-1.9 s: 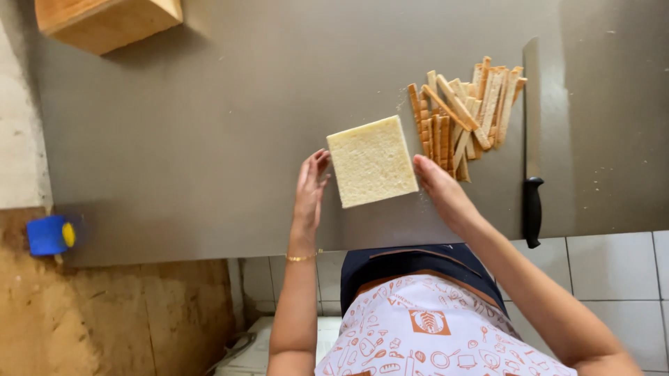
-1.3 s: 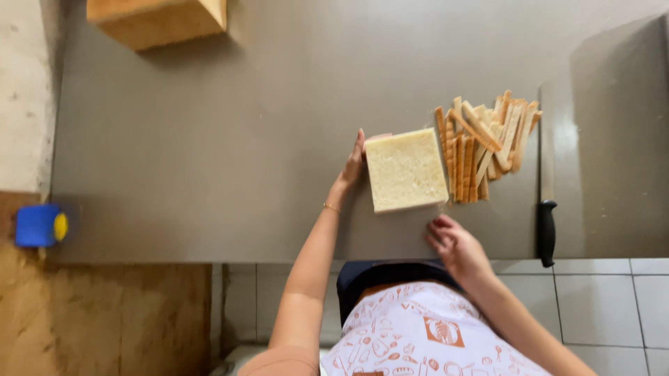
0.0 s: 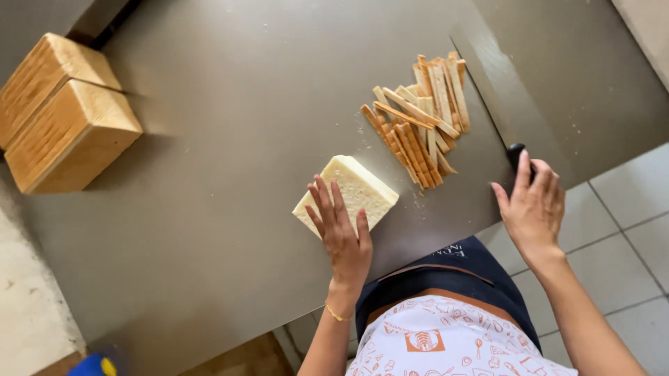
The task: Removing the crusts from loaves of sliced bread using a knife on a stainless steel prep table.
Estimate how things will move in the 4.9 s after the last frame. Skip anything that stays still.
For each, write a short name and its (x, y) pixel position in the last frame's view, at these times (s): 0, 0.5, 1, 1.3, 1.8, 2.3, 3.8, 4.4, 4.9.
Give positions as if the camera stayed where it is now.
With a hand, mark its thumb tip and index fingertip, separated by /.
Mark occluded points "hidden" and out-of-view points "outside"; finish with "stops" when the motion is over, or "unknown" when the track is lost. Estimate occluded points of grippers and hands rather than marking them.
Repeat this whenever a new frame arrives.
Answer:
long black-handled bread knife: (497, 117) (441, 172) (405, 213) (407, 215) (405, 203) (402, 192) (494, 116) (491, 113) (417, 152)
left hand: (360, 211)/(331, 182) (372, 186)/(341, 160) (372, 185)/(342, 159) (371, 185)/(341, 158) (372, 183)/(343, 156) (373, 181)/(343, 155) (322, 187)/(292, 163) (327, 255)/(329, 240) (379, 237)/(386, 235)
right hand: (499, 183)/(526, 152) (481, 226)/(481, 217) (448, 267)/(448, 244) (451, 271)/(452, 248) (447, 260)/(448, 234) (435, 242)/(435, 228) (503, 190)/(513, 163) (515, 169)/(534, 139) (382, 138)/(377, 126)

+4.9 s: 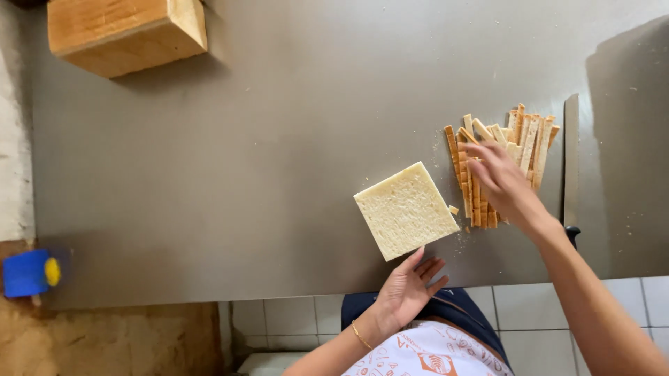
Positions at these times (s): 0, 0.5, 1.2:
crustless stack of white bread slices: (407, 211) (409, 216) (429, 226)
left hand: (422, 254)/(426, 254) (420, 246)/(435, 242) (412, 250)/(419, 238)
right hand: (472, 162)/(465, 149) (373, 174)/(396, 188) (407, 179)/(408, 177)

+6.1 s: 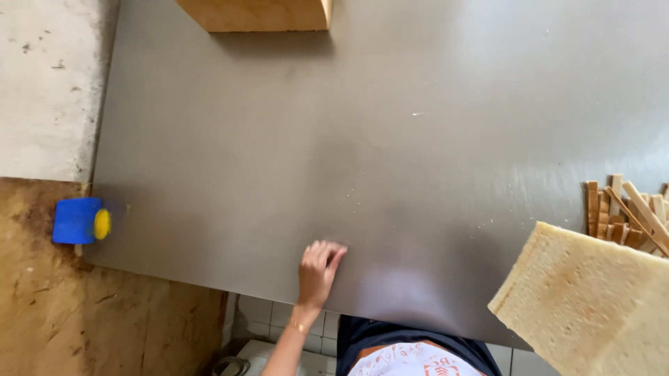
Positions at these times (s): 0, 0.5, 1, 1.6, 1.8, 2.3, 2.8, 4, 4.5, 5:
crustless stack of white bread slices: hidden hidden (599, 352) (447, 216) (344, 198) (232, 110) (215, 63) (195, 51) (216, 61) (216, 61)
left hand: (348, 252)/(340, 257) (425, 134)/(412, 107) (457, 347)/(482, 314) (303, 200)/(332, 184) (252, 179)/(288, 169) (189, 106)/(216, 106) (187, 56)/(210, 72) (148, 19)/(193, 38) (201, 145)/(177, 130) (366, 208)/(351, 174)

